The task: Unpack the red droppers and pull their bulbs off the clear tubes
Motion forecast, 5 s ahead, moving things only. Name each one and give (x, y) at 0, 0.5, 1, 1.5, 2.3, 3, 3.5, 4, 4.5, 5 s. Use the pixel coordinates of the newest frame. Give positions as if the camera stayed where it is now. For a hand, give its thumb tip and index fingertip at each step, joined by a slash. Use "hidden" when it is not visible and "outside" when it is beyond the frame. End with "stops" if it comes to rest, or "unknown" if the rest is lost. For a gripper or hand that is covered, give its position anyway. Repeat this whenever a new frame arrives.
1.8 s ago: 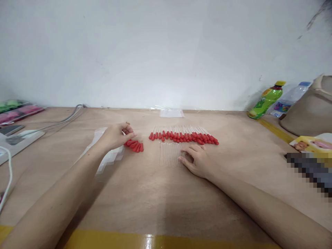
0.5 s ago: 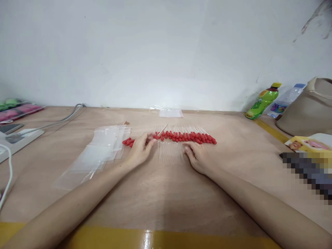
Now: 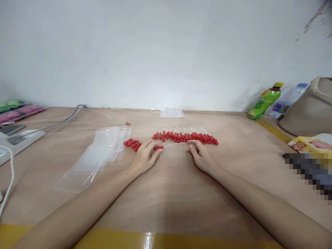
red-bulb dropper: (160, 147) (166, 154) (171, 159) (173, 162) (174, 162) (172, 163) (125, 128) (125, 141) stops
left hand: (160, 149)/(161, 147) (166, 156)/(166, 154) (171, 161)/(175, 155) (173, 165)/(176, 162) (173, 165)/(176, 160) (172, 166)/(173, 162) (132, 128)/(130, 131) (128, 133)/(123, 139) (156, 143)/(152, 141) (153, 138)/(151, 140)
right hand: (192, 146)/(188, 142) (181, 158)/(178, 151) (178, 161)/(174, 157) (180, 163)/(175, 163) (179, 164)/(175, 163) (186, 166)/(178, 163) (196, 148)/(193, 145) (193, 152)/(189, 151) (188, 151)/(185, 151) (187, 152)/(185, 150)

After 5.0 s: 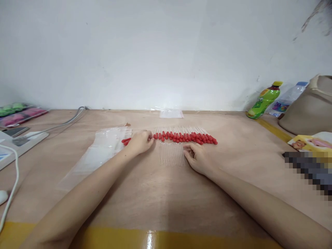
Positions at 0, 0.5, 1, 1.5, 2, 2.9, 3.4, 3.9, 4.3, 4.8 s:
red-bulb dropper: (152, 138) (153, 137) (153, 137) (152, 136) (160, 141) (172, 161) (172, 162) (172, 163) (171, 164) (170, 165)
left hand: (152, 138)/(151, 140) (135, 143)/(136, 142) (145, 138)/(142, 138) (153, 138)/(148, 141) (157, 145)/(157, 142) (172, 161)/(175, 156) (171, 164)/(174, 160) (171, 165)/(174, 163) (170, 166)/(173, 164) (167, 165)/(170, 164)
right hand: (186, 151)/(183, 149) (185, 151)/(184, 150) (186, 151)/(184, 149) (187, 150)/(184, 148) (189, 146)/(190, 137) (178, 160)/(175, 158) (180, 164)/(176, 163) (180, 165)/(176, 165) (183, 166)/(176, 164) (188, 165)/(181, 162)

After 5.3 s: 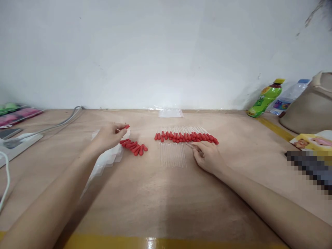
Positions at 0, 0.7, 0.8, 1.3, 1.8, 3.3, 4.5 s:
red-bulb dropper: (126, 127) (125, 138) hidden hidden hidden hidden hidden
red-bulb dropper: (157, 136) (157, 136) (157, 136) (157, 136) (156, 135) (172, 164) (173, 171)
left hand: (129, 129)/(131, 128) (136, 140)/(132, 142) (135, 137)/(131, 139) (152, 141)/(151, 136) (156, 139)/(155, 135) (171, 166)/(176, 159) (173, 173)/(174, 170)
right hand: (195, 149)/(192, 146) (184, 157)/(186, 153) (183, 158)/(185, 153) (182, 160)/(184, 153) (183, 158)/(184, 148) (184, 164)/(180, 161) (183, 172)/(178, 170)

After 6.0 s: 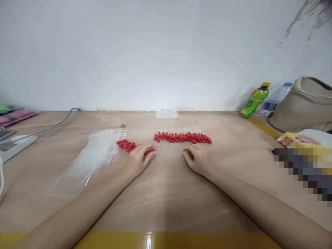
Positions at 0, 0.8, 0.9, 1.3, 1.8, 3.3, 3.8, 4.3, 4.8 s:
red-bulb dropper: (150, 151) (176, 153) (180, 154) (201, 146) stops
red-bulb dropper: hidden hidden hidden hidden (195, 137) (170, 164) (168, 170) stops
left hand: (154, 152)/(153, 149) (176, 156)/(175, 152) (182, 157)/(179, 151) (183, 141)/(182, 139) (196, 141)/(196, 141) (169, 166)/(173, 161) (167, 170)/(170, 167) (167, 172)/(171, 170) (167, 173)/(170, 169)
right hand: (185, 152)/(184, 153) (184, 157)/(179, 151) (186, 156)/(184, 154) (204, 147)/(206, 148) (201, 148)/(202, 146) (175, 164)/(175, 164) (174, 170)/(173, 170) (176, 173)/(173, 174) (176, 173)/(174, 172)

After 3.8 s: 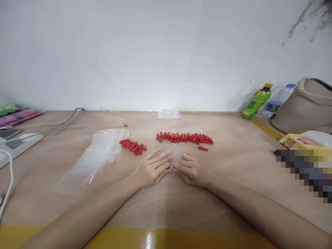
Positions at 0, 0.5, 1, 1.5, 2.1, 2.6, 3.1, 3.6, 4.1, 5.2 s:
red-bulb dropper: (170, 169) (170, 170) (169, 170) (169, 166) (167, 167) (146, 144) (120, 137) (123, 140) hidden hidden
red-bulb dropper: hidden hidden hidden hidden hidden hidden hidden hidden (157, 137) (162, 147)
left hand: (169, 169)/(172, 166) (169, 171)/(173, 169) (169, 172)/(172, 168) (169, 168)/(166, 168) (168, 170)/(167, 169) (145, 146)/(146, 145) (125, 137)/(125, 132) (128, 136)/(127, 136) (159, 142)/(158, 139) (157, 151)/(161, 148)
right hand: (176, 169)/(175, 169) (178, 172)/(175, 173) (178, 172)/(176, 172) (176, 168)/(176, 169) (183, 168)/(177, 165) (193, 152)/(187, 148) (192, 149)/(190, 150) (184, 155)/(186, 153) (186, 154)/(185, 148) (187, 152)/(187, 140)

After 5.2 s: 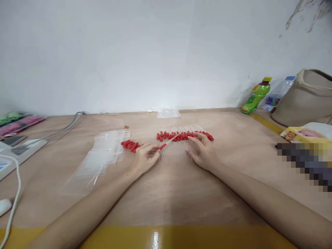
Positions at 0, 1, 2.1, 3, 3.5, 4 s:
red-bulb dropper: (163, 146) (173, 155) (172, 158) (140, 133) (130, 139) hidden
left hand: (159, 151)/(162, 147) (172, 156)/(176, 152) (172, 160)/(174, 157) (142, 135)/(142, 135) (138, 139)/(133, 138) (161, 136)/(158, 135)
right hand: (188, 150)/(188, 138) (178, 157)/(174, 151) (183, 160)/(177, 158) (192, 147)/(188, 143) (193, 147)/(191, 148) (185, 152)/(188, 150)

